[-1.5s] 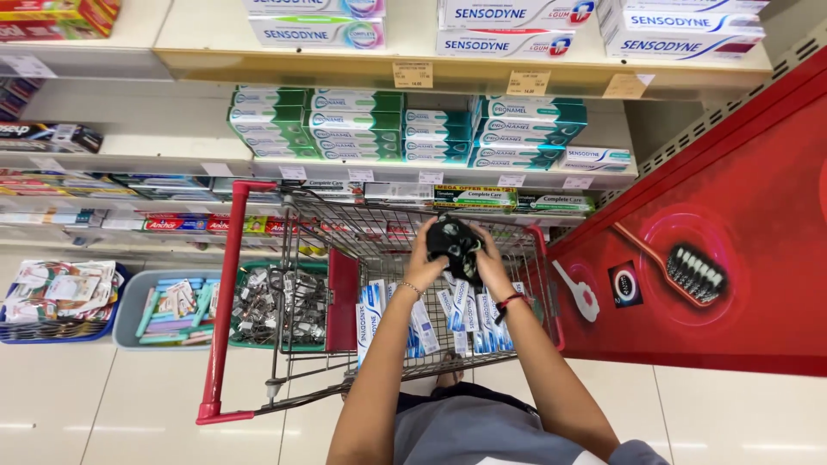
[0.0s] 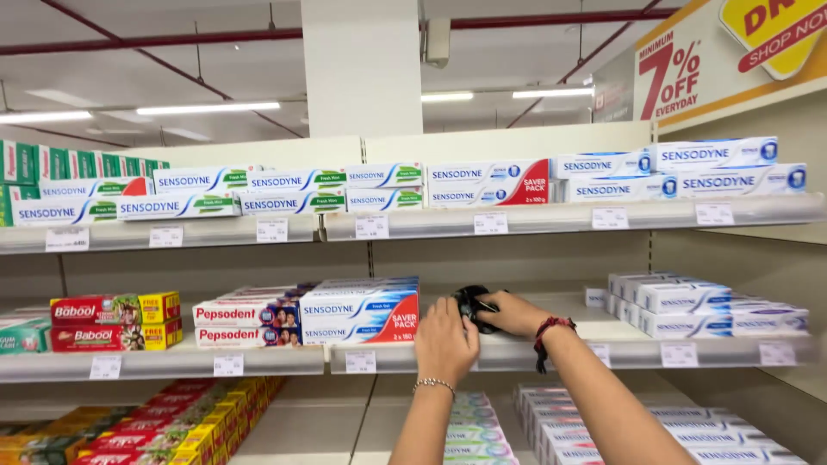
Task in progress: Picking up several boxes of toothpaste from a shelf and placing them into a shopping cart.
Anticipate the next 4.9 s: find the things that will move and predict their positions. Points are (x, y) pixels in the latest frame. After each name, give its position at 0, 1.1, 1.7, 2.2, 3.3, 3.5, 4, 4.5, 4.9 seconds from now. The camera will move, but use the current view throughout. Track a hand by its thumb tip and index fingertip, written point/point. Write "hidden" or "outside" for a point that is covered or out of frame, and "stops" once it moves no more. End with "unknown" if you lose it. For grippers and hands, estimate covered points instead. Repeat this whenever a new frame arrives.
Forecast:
black patterned cloth: (474, 306) (523, 303) (461, 291) (439, 282) (520, 291) (527, 282) (537, 283) (543, 282) (494, 305)
left hand: (469, 317)/(457, 301) (469, 325)/(452, 314) (474, 314)/(445, 302) (468, 314)/(454, 317) (483, 311)/(481, 291) (482, 311)/(479, 296) (483, 311)/(477, 299) (481, 306)/(478, 295) (471, 295)/(470, 276)
right hand: (479, 315)/(476, 299) (519, 310)/(523, 304) (468, 302)/(458, 293) (443, 293)/(437, 285) (513, 309)/(510, 287) (519, 300)/(519, 280) (529, 299)/(531, 279) (533, 296)/(535, 279) (488, 321)/(478, 312)

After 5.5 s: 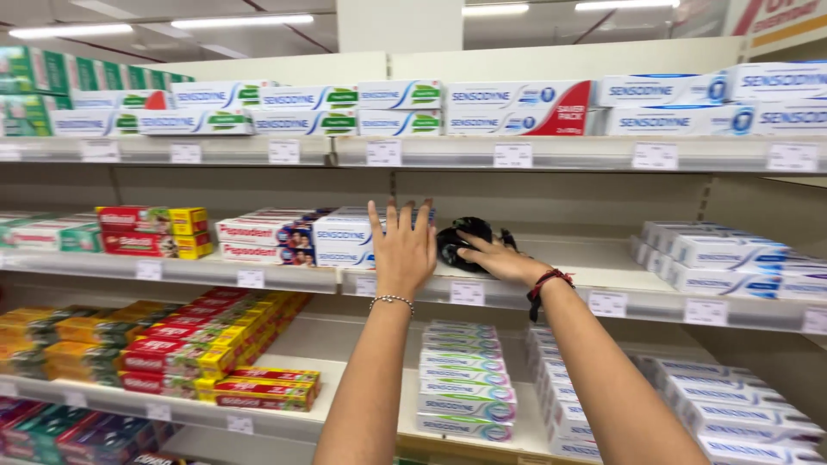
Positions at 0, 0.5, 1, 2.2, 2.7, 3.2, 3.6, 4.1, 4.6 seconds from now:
black patterned cloth: (465, 243) (434, 233) (431, 231) (463, 234) (552, 247) (497, 228) (498, 242) (514, 237) (465, 234)
left hand: (431, 227)/(426, 197) (385, 223)/(380, 214) (384, 223)/(377, 215) (472, 236)/(447, 214) (457, 254)/(450, 248) (465, 246)/(454, 249) (461, 253)/(453, 250) stops
right hand: (460, 252)/(462, 233) (416, 252)/(425, 229) (411, 250)/(422, 228) (455, 250)/(459, 252) (545, 256)/(556, 245) (488, 238)/(494, 226) (497, 257)/(500, 244) (510, 251)/(509, 234) (462, 238)/(457, 223)

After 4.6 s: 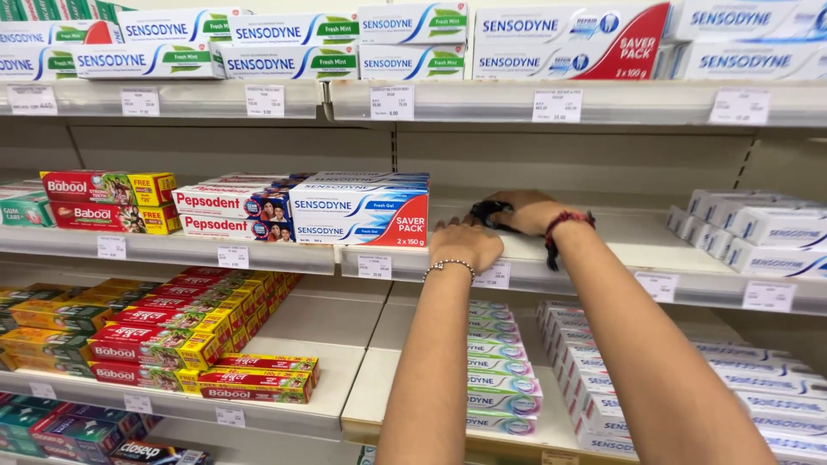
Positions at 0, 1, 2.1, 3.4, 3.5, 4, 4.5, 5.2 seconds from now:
black patterned cloth: (492, 213) (597, 243) outside outside outside outside outside outside
left hand: (485, 239)/(478, 224) (490, 217)/(478, 224) outside outside outside outside outside outside
right hand: (490, 217)/(484, 200) (589, 244)/(592, 227) outside outside outside outside outside outside

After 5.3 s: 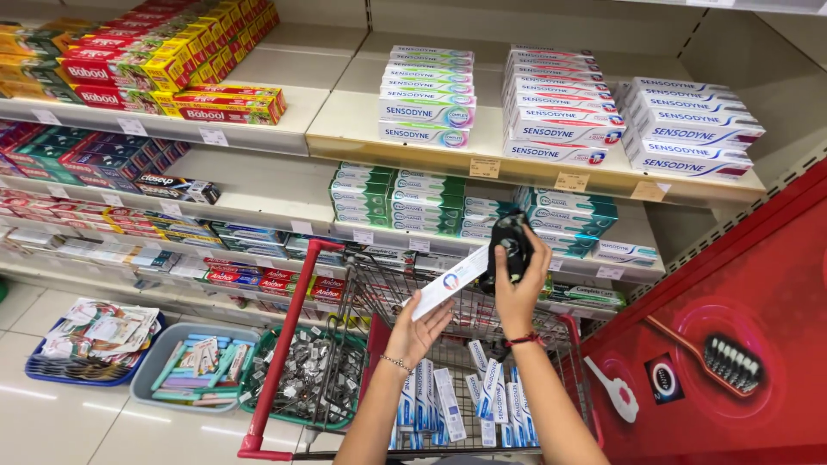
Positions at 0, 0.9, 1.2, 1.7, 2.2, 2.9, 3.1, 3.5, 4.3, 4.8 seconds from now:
black patterned cloth: (509, 248) (490, 257) (467, 326) (434, 430) stops
white and blue Sensodyne Fresh Gel toothpaste box: (454, 280) (452, 279) (443, 308) (425, 374) (394, 221) outside outside outside outside outside
left hand: (413, 290)/(436, 291) (422, 304)/(450, 319) (419, 333)/(434, 346) (412, 388)/(401, 385) (370, 250)/(346, 218) outside outside outside outside outside
right hand: (497, 247)/(524, 228) (494, 268)/(497, 254) (479, 308)/(472, 305) (461, 368)/(451, 376) (453, 223)/(459, 201) outside outside outside outside outside

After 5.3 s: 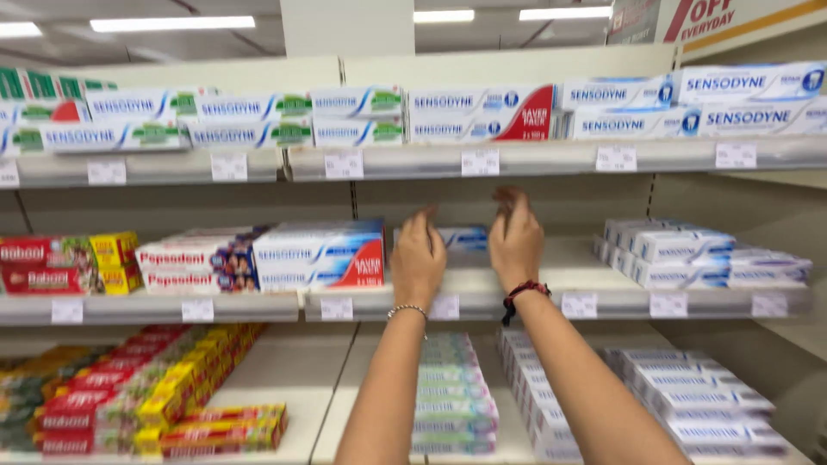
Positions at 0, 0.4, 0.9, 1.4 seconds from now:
left hand: (433, 235)/(426, 217) outside/(473, 439) outside outside
right hand: (502, 209)/(502, 194) outside outside outside

